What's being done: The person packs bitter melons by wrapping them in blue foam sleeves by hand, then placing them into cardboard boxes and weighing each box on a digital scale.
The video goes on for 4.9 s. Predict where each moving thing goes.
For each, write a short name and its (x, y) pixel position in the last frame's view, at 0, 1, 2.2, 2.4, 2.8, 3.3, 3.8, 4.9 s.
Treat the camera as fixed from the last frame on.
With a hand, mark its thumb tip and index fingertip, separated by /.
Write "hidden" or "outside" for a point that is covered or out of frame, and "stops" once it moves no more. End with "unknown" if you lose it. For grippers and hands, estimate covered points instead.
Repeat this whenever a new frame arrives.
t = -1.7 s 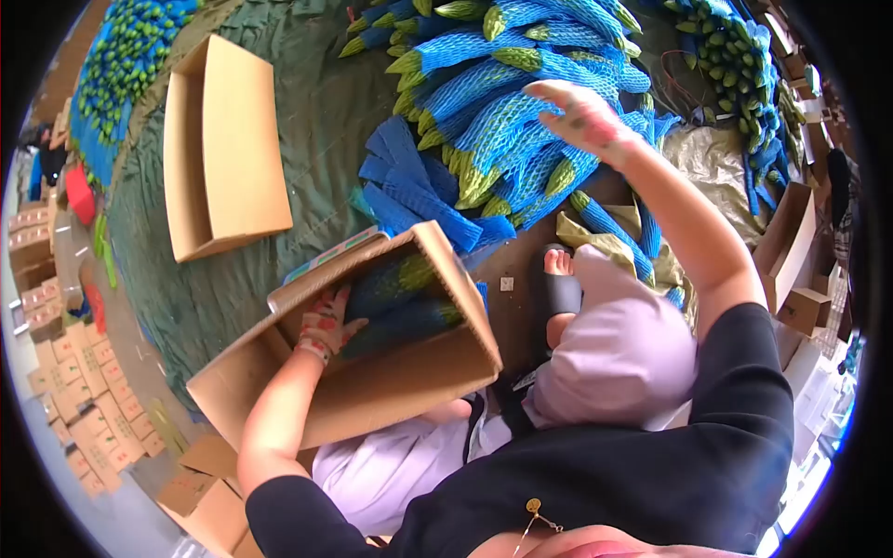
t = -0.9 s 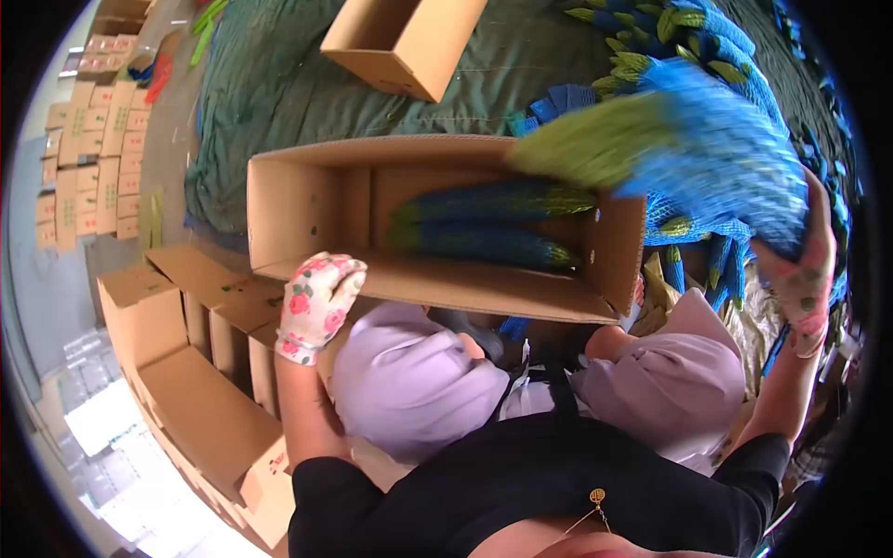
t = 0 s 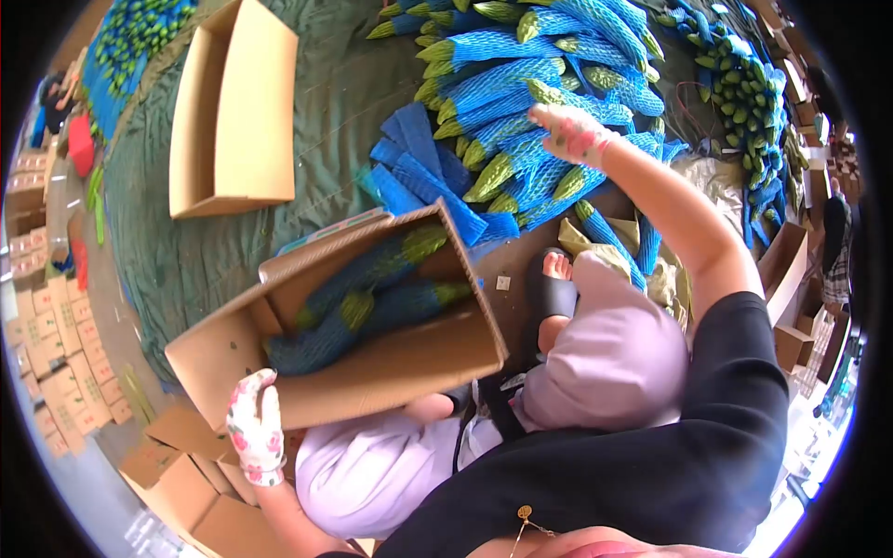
bitter melon in blue sleeve: hidden (412, 253) hidden hidden (322, 336) (322, 336) hidden hidden
bitter melon in blue sleeve: (579, 105) (570, 113) (240, 395) (299, 337) (301, 308) (301, 308) hidden hidden
bitter melon in blue sleeve: hidden (606, 159) hidden hidden hidden (607, 162) (543, 212) (300, 347)
left hand: (269, 392)/(270, 380) (635, 237)/(586, 174) (228, 515)/(209, 471) (225, 519)/(209, 477) (235, 526)/(229, 489) (516, 370)/(523, 352) (566, 215)/(550, 202) (379, 353)/(371, 311)
right hand: (546, 137)/(537, 121) (579, 127)/(579, 100) (276, 482)/(241, 433) (321, 386)/(288, 347) (268, 361)/(242, 320) (596, 152)/(587, 138) (564, 166)/(557, 149) (704, 183)/(710, 137)

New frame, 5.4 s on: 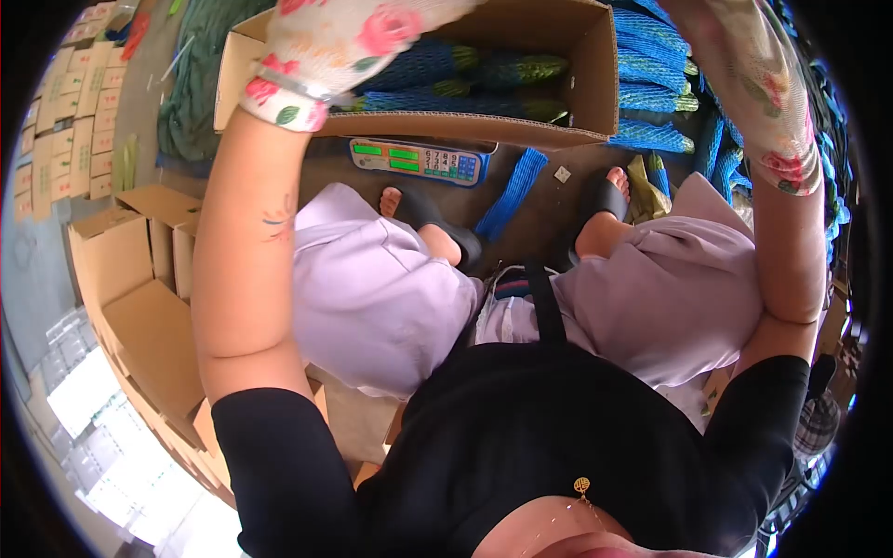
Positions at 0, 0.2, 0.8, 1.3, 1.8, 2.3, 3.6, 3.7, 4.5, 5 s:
long cardboard box: (426, 73) (426, 73) (426, 73) (421, 80) (412, 79) (254, 151) (147, 363) (145, 361) (138, 299) (126, 281)
bitter melon in blue sleeve: (586, 34) (465, 31) (457, 84) (451, 123) hidden hidden hidden hidden hidden hidden
bitter melon in blue sleeve: hidden hidden outside (633, 97) hidden hidden hidden hidden hidden hidden
left hand: outside (373, 51)/outside outside (254, 83)/(219, 62) (237, 103)/(230, 112) (140, 281)/(138, 277) (199, 281)/(186, 294) (193, 272)/(180, 287) (176, 261)/(165, 258) (187, 229)/(167, 228)
right hand: outside outside (635, 3)/outside (667, 138)/(668, 106) (610, 72)/(611, 79) outside (228, 282)/(238, 269) (270, 206)/(287, 206) outside outside

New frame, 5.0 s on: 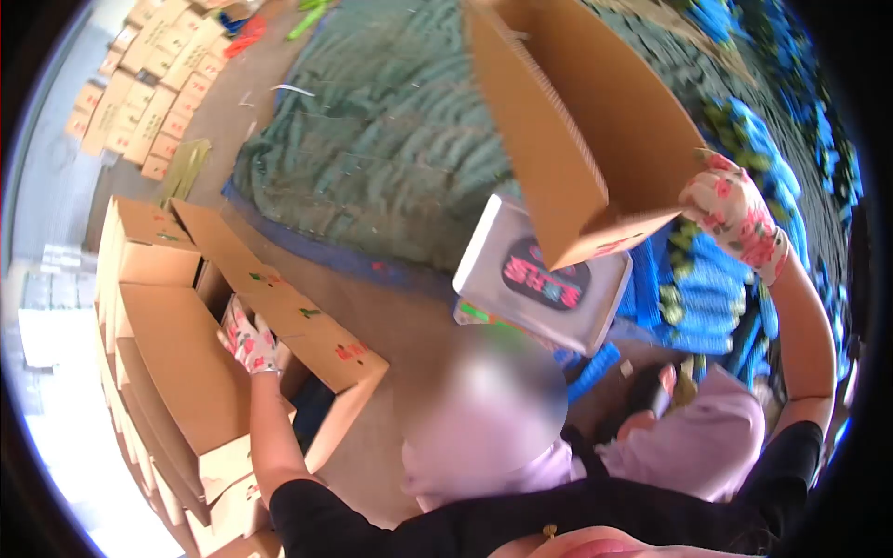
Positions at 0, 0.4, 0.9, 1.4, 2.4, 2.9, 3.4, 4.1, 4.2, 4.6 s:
long cardboard box: (586, 126) (609, 309) (576, 292) (564, 249) stops
pair of sleeved bitter melons: hidden hidden (699, 321) (699, 321) (711, 339) (765, 372) hidden (638, 196) (582, 218) (567, 282)
bitter melon in blue sleeve: hidden hidden hidden hidden (705, 326) (752, 365) hidden (361, 296) (319, 299) (367, 244)
left hand: (260, 314)/(235, 298) (528, 369)/(563, 318) (573, 383)/(588, 331) (724, 389)/(757, 363) (719, 317)/(691, 309) (743, 387)/(744, 360) unknown
right hand: (693, 210)/(688, 201) (710, 300)/(710, 294) (725, 390)/(729, 381) (714, 372)/(715, 361) (710, 337)/(690, 347) (753, 392)/(747, 370) unknown

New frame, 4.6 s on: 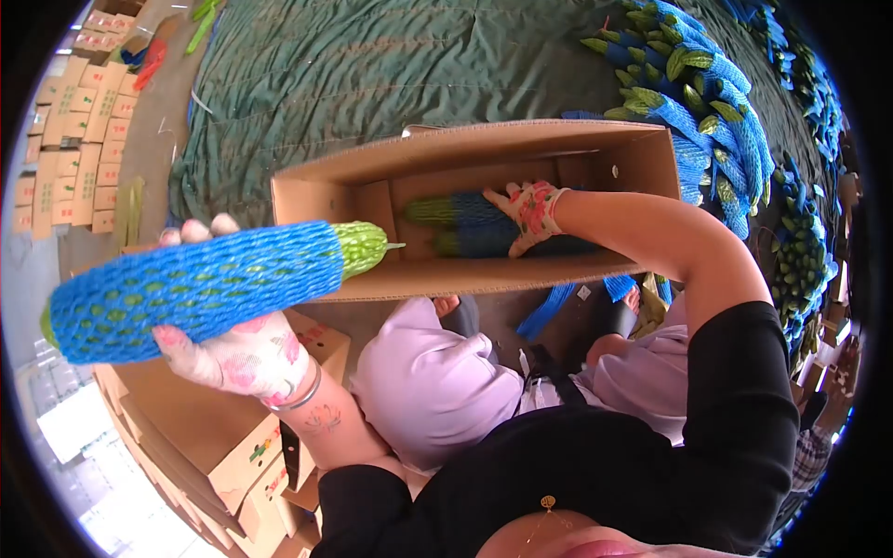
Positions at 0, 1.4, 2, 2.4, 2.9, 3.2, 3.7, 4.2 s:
pair of sleeved bitter melons: (481, 226) (543, 220) hidden hidden hidden hidden hidden hidden
bitter melon in blue sleeve: (212, 286) (470, 202) hidden hidden hidden hidden hidden hidden
bitter melon in blue sleeve: hidden hidden (685, 317) (791, 336) (769, 314) (698, 375) (690, 370) (690, 370)
bitter melon in blue sleeve: (725, 277) (725, 277) (725, 277) (725, 277) (725, 277) (725, 277) (726, 270) (758, 257)
bitter melon in blue sleeve: (697, 320) (697, 320) (697, 320) (697, 320) (697, 320) (697, 320) (697, 320) (709, 306)
left hand: (149, 340)/(160, 237) (456, 252)/(439, 196) (557, 193)/(551, 159) (710, 312)/(723, 284) (696, 309)/(712, 275) (663, 307)/(666, 286) (665, 306)/(668, 293) (771, 287)/(754, 265)
right hand: (520, 250)/(492, 184) (730, 209)/(720, 195) (652, 309)/(665, 297) (766, 337)/(765, 320) (737, 304)/(738, 301) (686, 365)/(681, 369) (714, 300)/(730, 289) (692, 317)/(706, 321)

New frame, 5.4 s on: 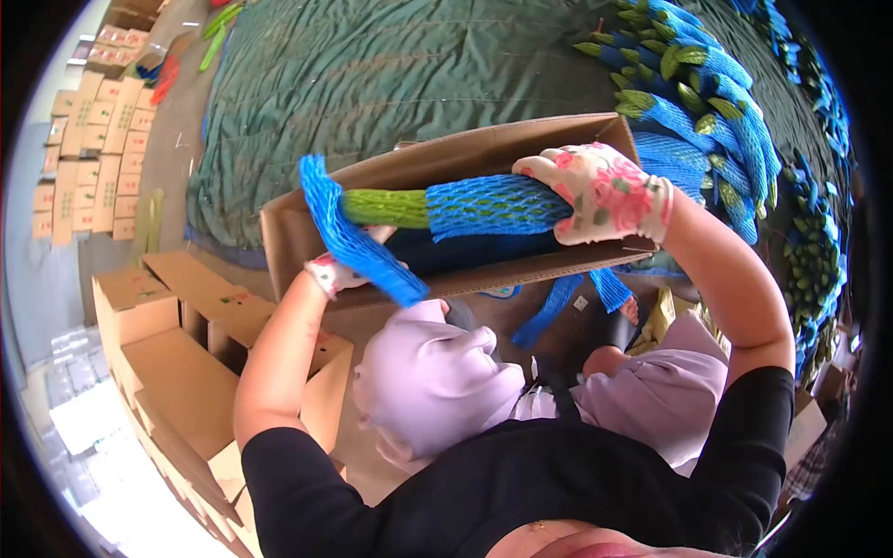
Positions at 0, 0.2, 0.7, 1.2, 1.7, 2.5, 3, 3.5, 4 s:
bitter melon in blue sleeve: (467, 206) (462, 197) (498, 193) (580, 206) (683, 276) (540, 224) (488, 189) (485, 193) (483, 197)
empty blue foam sleeve: (349, 237) (335, 239) (373, 228) (466, 180) (546, 140) hidden hidden hidden hidden
bitter melon in blue sleeve: (715, 262) (715, 262) (715, 262) (715, 262) (715, 262) (715, 256) (740, 299) (584, 239) (531, 238)
left hand: (399, 257)/(395, 222) (362, 262)/(389, 234) (366, 218)/(343, 200) (455, 150)/(462, 114) (664, 167)/(645, 105) (517, 265)/(519, 204) (434, 219)/(455, 183) (485, 277)/(535, 192) (483, 270)/(498, 231)
right hand: (563, 224)/(525, 170) (555, 204)/(517, 158) (689, 243)/(677, 203) (713, 316)/(724, 278) (689, 321)/(719, 229) (698, 280)/(717, 276) (749, 339)/(744, 326) (696, 284)/(649, 216) (688, 142)/(683, 133)

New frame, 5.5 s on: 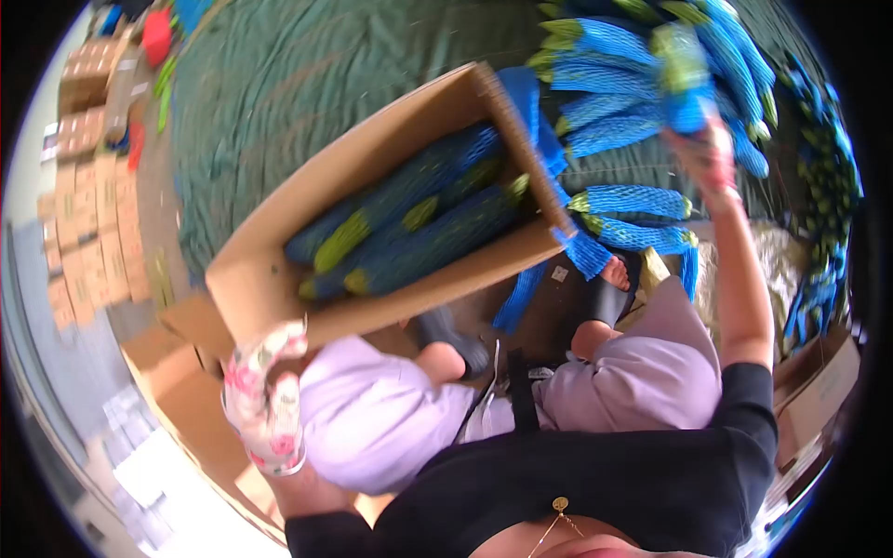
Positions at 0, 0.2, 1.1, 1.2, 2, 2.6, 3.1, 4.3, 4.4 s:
long cardboard box: (391, 216) (391, 216) (391, 216) (391, 216) (391, 216) (391, 216) (378, 214) (365, 412) (367, 415)
bitter melon in blue sleeve: (684, 81) (771, 157) (277, 384) (277, 384) (350, 263) (251, 538) (674, 133) hidden hidden
left hand: (293, 380)/(283, 332) (403, 469)/(398, 433) (256, 440)/(243, 408) (205, 357)/(195, 331) (336, 295)/(324, 249) (217, 430)/(160, 413) (247, 306)/(241, 299) (369, 488)/(372, 489) (369, 486)/(367, 493)
right hand: (669, 130)/(676, 108) (768, 126)/(755, 58) (435, 174)/(419, 112) (521, 139)/(518, 84) (527, 165)/(522, 106) (420, 350)/(246, 313) (687, 197)/(701, 167) (340, 388)/(340, 379) (344, 396)/(346, 385)

